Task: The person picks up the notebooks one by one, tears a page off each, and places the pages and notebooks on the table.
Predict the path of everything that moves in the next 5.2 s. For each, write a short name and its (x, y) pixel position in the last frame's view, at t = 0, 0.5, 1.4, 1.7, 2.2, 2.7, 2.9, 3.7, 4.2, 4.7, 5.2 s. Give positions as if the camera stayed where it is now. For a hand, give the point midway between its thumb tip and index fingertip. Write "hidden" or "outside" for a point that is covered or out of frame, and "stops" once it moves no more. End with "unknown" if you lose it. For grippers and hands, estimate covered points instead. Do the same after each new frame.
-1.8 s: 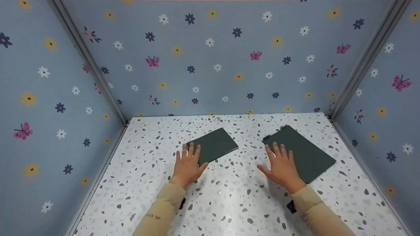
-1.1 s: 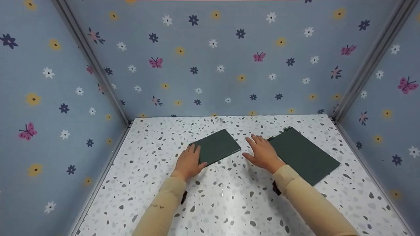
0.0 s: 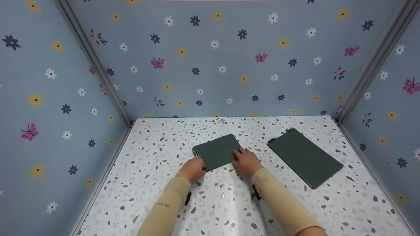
small dark green spiral notebook: (219, 152) (226, 158) (242, 170) (244, 173) (245, 172) (244, 172) (244, 172) (242, 168) (234, 171) (220, 170) (218, 172)
left hand: (200, 168) (204, 173) (217, 183) (220, 183) (228, 180) (229, 181) (229, 180) (232, 163) (205, 150) (171, 160) (166, 174)
right hand: (229, 153) (236, 158) (251, 177) (255, 175) (257, 168) (260, 161) (261, 161) (245, 147) (248, 160) (247, 167) (247, 168)

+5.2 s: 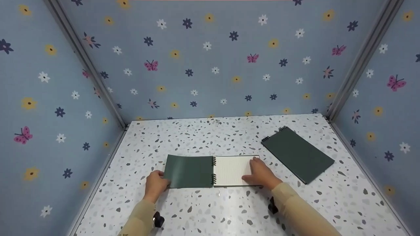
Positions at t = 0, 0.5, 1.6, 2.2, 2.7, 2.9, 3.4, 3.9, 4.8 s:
left hand: (161, 175) (162, 178) (199, 165) (199, 164) (199, 165) (199, 164) (199, 165) (201, 164) (203, 163)
right hand: (242, 166) (241, 167) (240, 162) (240, 162) (237, 164) (235, 163) (242, 153) (253, 154) (250, 164)

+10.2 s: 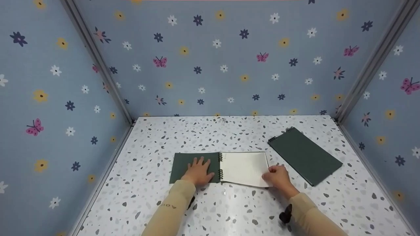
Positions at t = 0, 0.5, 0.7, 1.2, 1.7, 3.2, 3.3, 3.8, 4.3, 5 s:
small dark green spiral notebook: (220, 168) (220, 167) (220, 167) (220, 167) (220, 167) (218, 163) (218, 163) (219, 163) (222, 161) (239, 161)
white lined notebook page: (245, 169) (245, 169) (250, 169) (259, 173) (252, 186) (243, 198) stops
right hand: (261, 172) (261, 173) (267, 173) (275, 172) (267, 186) (256, 169) (255, 167) (254, 172) (254, 172) (258, 153)

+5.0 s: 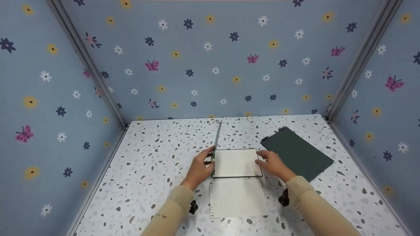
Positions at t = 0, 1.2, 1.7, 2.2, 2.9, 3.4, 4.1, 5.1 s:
small dark green spiral notebook: (232, 162) (235, 162) (227, 162) (203, 162) (183, 166) stops
left hand: (210, 151) (221, 169) (211, 170) (187, 170) (165, 176) (168, 173) (195, 159) (216, 162)
right hand: (251, 154) (251, 161) (240, 168) (218, 170) (197, 174) (212, 159) (270, 148) (286, 155)

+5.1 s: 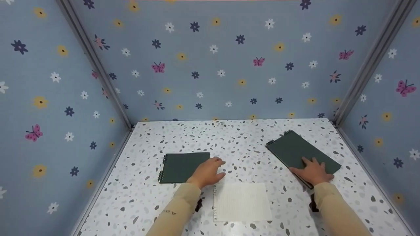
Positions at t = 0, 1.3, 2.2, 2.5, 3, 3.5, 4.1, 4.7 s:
large dark green spiral notebook: (303, 158) (278, 168) (277, 169) (276, 169) (277, 169) (277, 167) (279, 166) (278, 160)
left hand: (220, 165) (241, 172) (244, 178) (245, 178) (247, 177) (248, 177) (249, 177) (263, 164)
right hand: (291, 159) (274, 169) (283, 160) (289, 165) (291, 166) (301, 160) (300, 153) (293, 139)

